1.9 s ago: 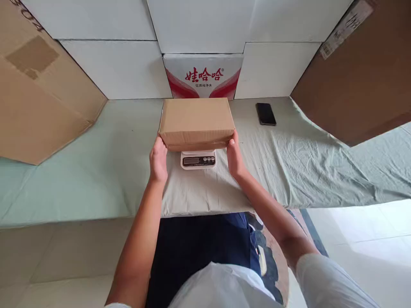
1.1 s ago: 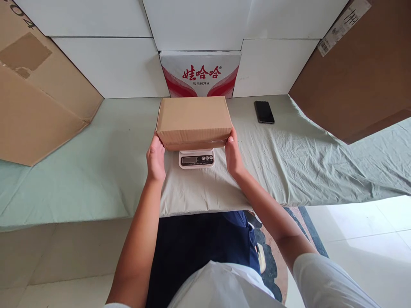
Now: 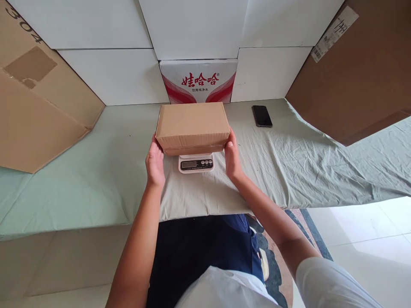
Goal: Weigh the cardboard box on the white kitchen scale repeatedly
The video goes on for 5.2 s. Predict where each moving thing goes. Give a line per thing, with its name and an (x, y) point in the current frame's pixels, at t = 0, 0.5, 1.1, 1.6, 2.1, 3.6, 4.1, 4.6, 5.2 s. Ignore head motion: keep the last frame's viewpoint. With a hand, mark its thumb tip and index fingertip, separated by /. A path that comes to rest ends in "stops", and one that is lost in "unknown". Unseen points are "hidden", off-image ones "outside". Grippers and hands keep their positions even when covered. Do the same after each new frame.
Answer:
small brown cardboard box: (193, 128) (194, 129) (194, 88) (195, 108) (194, 110) (189, 98) (194, 121) (194, 127) (194, 128)
left hand: (148, 152)/(159, 132) (156, 151)/(167, 135) (137, 110)/(168, 94) (154, 118)/(174, 114) (156, 114)/(174, 111) (149, 112)/(162, 100) (148, 151)/(161, 128) (151, 154)/(163, 133) (151, 153)/(163, 131)
right hand: (229, 141)/(225, 124) (226, 141)/(223, 124) (232, 98)/(223, 81) (220, 114)/(218, 103) (217, 114)/(217, 104) (217, 104)/(213, 87) (227, 133)/(222, 114) (226, 138)/(223, 119) (225, 138)/(222, 119)

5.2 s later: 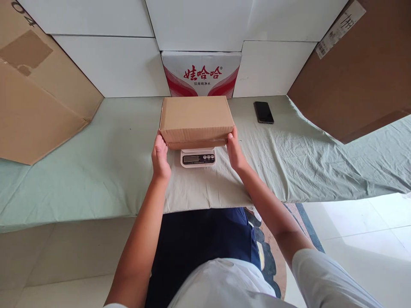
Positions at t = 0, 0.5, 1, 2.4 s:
left hand: (154, 146)/(165, 125) (146, 146)/(155, 123) (151, 144)/(157, 123) (152, 142)/(162, 124)
right hand: (229, 132)/(225, 114) (238, 130)/(240, 114) (237, 131)/(236, 116) (236, 129)/(229, 118)

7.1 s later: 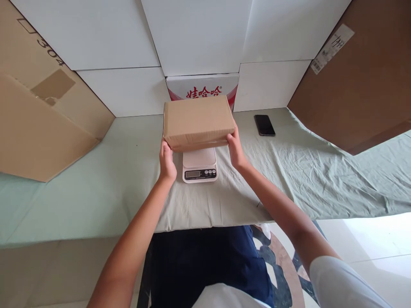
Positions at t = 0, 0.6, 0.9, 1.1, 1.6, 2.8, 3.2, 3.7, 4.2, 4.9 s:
small brown cardboard box: (199, 123) (198, 140) (198, 140) (198, 140) (198, 140) (198, 139) (198, 139) (198, 139) (198, 139) (197, 136)
left hand: (162, 143)/(173, 129) (162, 162)/(173, 145) (162, 160)/(173, 143) (162, 160)/(173, 143) (162, 160)/(172, 143) (148, 153)/(155, 138) (151, 153)/(159, 136) (149, 154)/(159, 137) (154, 156)/(167, 140) (155, 158)/(171, 135)
right hand: (227, 132)/(227, 113) (225, 150)/(226, 129) (224, 150)/(226, 129) (224, 151)/(226, 129) (224, 150)/(226, 130) (238, 144)/(238, 133) (240, 142)/(238, 133) (239, 140)/(238, 132) (236, 144)/(231, 130) (231, 144)/(229, 126)

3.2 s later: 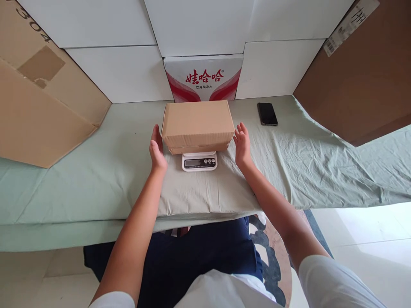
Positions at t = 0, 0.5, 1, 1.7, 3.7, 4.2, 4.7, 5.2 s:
small brown cardboard box: (198, 127) (198, 127) (198, 127) (196, 124) (199, 108) (199, 109) (198, 106) (196, 115)
left hand: (149, 141)/(158, 124) (148, 142)/(157, 125) (153, 143)/(166, 128) (153, 145)/(169, 123) (156, 109)/(167, 104) (163, 109)/(174, 107) (167, 111)/(178, 109) unknown
right hand: (241, 131)/(240, 122) (240, 130)/(239, 121) (236, 133)/(232, 118) (232, 132)/(230, 114) unknown

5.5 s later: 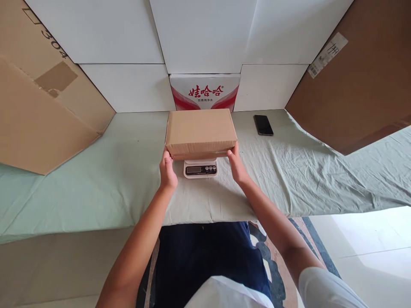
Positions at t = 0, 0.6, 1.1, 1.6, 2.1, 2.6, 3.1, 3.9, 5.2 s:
small brown cardboard box: (201, 134) (201, 138) (201, 137) (200, 137) (200, 137) (200, 137) (200, 137) (200, 137) (198, 110)
left hand: (164, 158)/(174, 141) (164, 158)/(174, 141) (163, 157)/(175, 142) (162, 157)/(175, 143) (150, 156)/(158, 138) (145, 156)/(153, 137) (149, 154)/(159, 137) (160, 154)/(172, 141) (164, 111)/(177, 110)
right hand: (228, 149)/(227, 130) (227, 149)/(226, 131) (227, 150)/(227, 132) (228, 150)/(227, 132) (244, 145)/(249, 128) (240, 145)/(239, 130) (239, 147)/(237, 131) (235, 148)/(230, 131) unknown

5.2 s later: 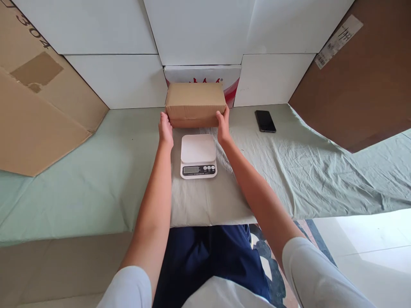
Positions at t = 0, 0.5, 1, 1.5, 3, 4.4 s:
small brown cardboard box: (196, 105) (197, 113) (198, 113) (199, 114) (196, 133) (196, 133)
left hand: (158, 107)/(173, 104) (163, 112)/(175, 111) (148, 115)/(157, 110) (166, 115)/(175, 113) (158, 155)/(171, 142) (146, 155)/(153, 135)

